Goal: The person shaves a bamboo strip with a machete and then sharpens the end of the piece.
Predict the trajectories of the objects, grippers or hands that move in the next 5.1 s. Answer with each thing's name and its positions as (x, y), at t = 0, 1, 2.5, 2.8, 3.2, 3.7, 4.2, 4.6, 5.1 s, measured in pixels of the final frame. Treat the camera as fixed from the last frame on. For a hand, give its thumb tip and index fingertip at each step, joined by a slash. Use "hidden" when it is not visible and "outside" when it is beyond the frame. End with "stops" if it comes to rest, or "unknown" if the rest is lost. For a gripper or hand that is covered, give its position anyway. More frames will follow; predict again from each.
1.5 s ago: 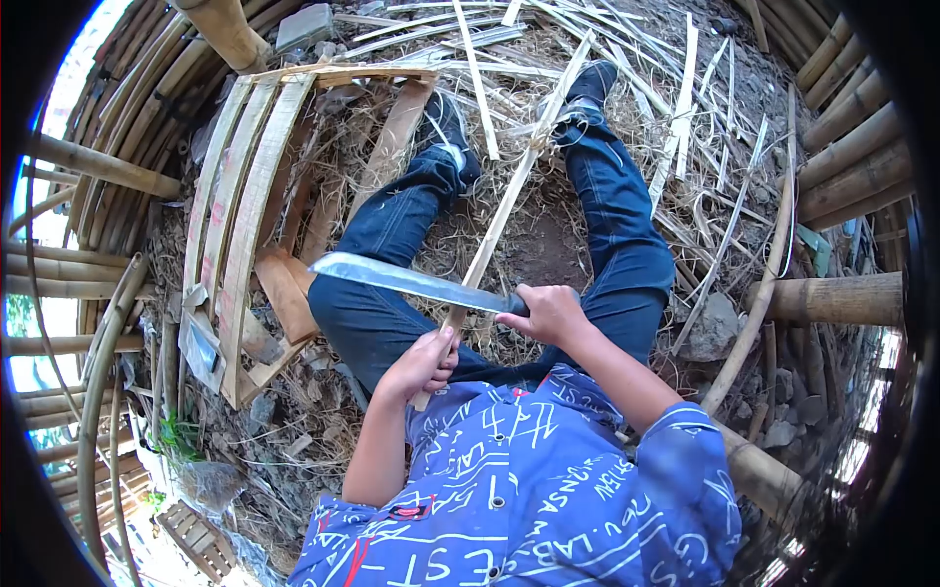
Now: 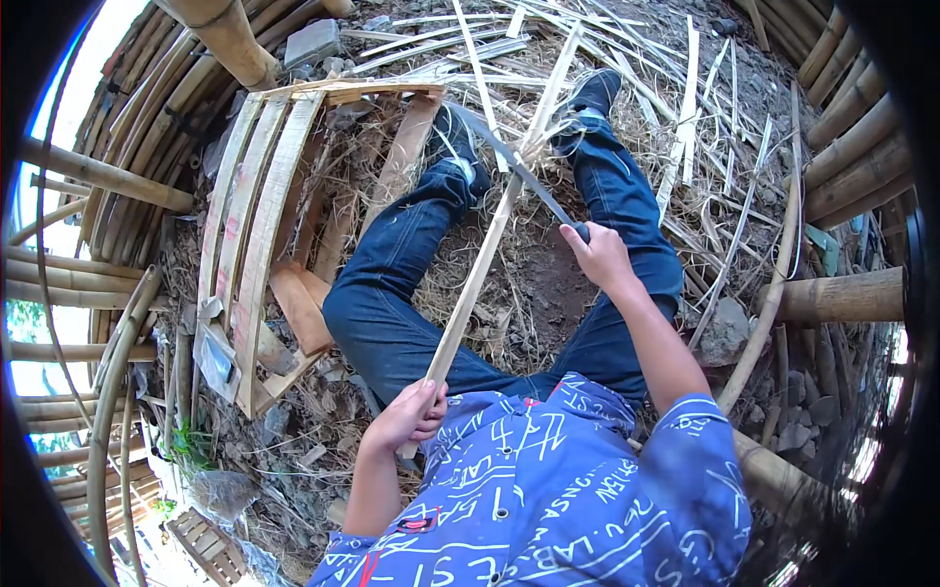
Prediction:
machete with a black handle: (526, 176) (527, 189) (473, 250) (514, 186) (529, 165) (516, 174) (468, 222) (408, 317) (494, 225)
long pale bamboo strip: (504, 208) (519, 220) (518, 219) (521, 222) (519, 227) (509, 233) (495, 233) (499, 229) (512, 238)
left hand: (436, 376)/(441, 392) (442, 398)/(449, 409) (460, 366)/(448, 356) (458, 381)/(447, 370) (456, 395)/(446, 387) (450, 395)/(439, 388) (444, 383)/(434, 382) (452, 370)/(443, 366) (464, 381)/(454, 378)
right hand: (561, 225)/(582, 242) (560, 228)/(588, 239) (523, 292)/(551, 289) (546, 236)/(570, 244) (556, 200)/(580, 207) (551, 206)/(582, 205) (518, 263)/(546, 263) (481, 359)/(499, 362) (535, 267)/(558, 273)

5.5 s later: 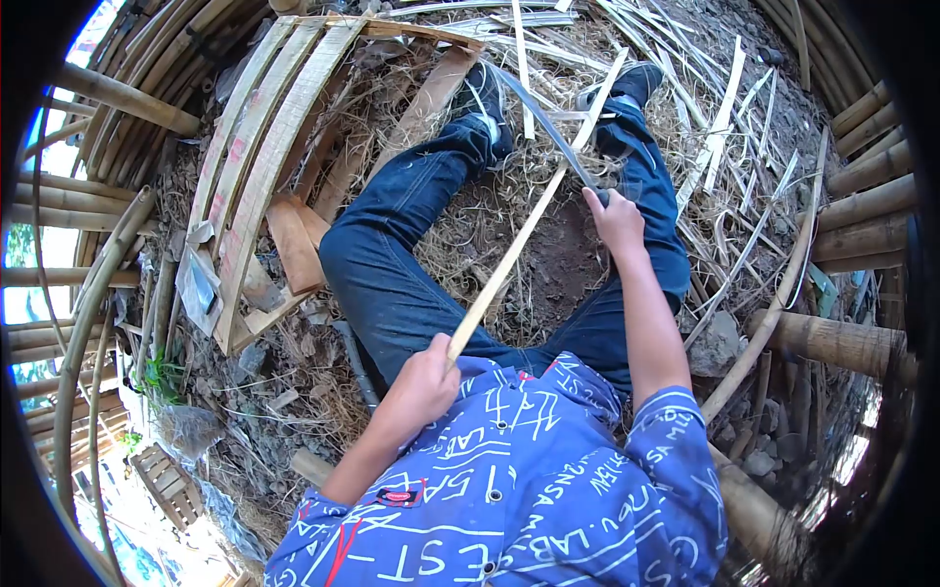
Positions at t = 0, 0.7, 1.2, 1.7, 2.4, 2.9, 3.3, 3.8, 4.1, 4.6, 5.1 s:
machete with a black handle: (558, 139) (551, 175) (537, 216) (535, 207) (433, 283) (493, 219) (483, 204) (463, 235) (501, 205) (539, 152) (490, 203)
long pale bamboo strip: (539, 208) (523, 203) (518, 218) (516, 209) (528, 210) (534, 215) (522, 205) (522, 208) (525, 206) (523, 214) (516, 201)
left hand: (455, 356)/(447, 348) (445, 357)/(451, 343) (451, 333)/(460, 355) (447, 359)/(422, 336) (476, 363)/(453, 343) (472, 366)/(444, 353) (460, 345)/(434, 345) (444, 356)/(428, 347) (442, 364)/(427, 353) (433, 372)/(422, 357) (431, 356)/(421, 351)
right hand: (578, 190)/(605, 201) (569, 204)/(554, 243) (555, 262)/(540, 299) (556, 273)/(546, 305) (491, 333)/(516, 334) (531, 270)/(557, 277) (520, 265)/(543, 273) (509, 283)/(538, 285) (541, 244)/(569, 247) (570, 198)/(598, 202) (532, 257)/(553, 260)

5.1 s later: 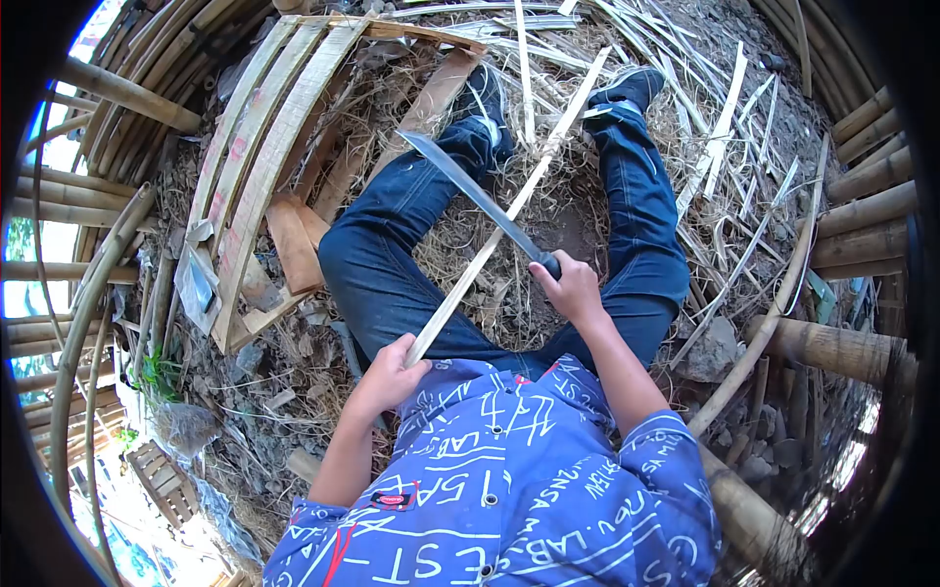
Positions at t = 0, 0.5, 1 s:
machete with a black handle: (489, 207) (434, 263) (518, 199)
right hand: (531, 262)/(551, 264) (492, 309)/(518, 305) (551, 237)/(581, 239)

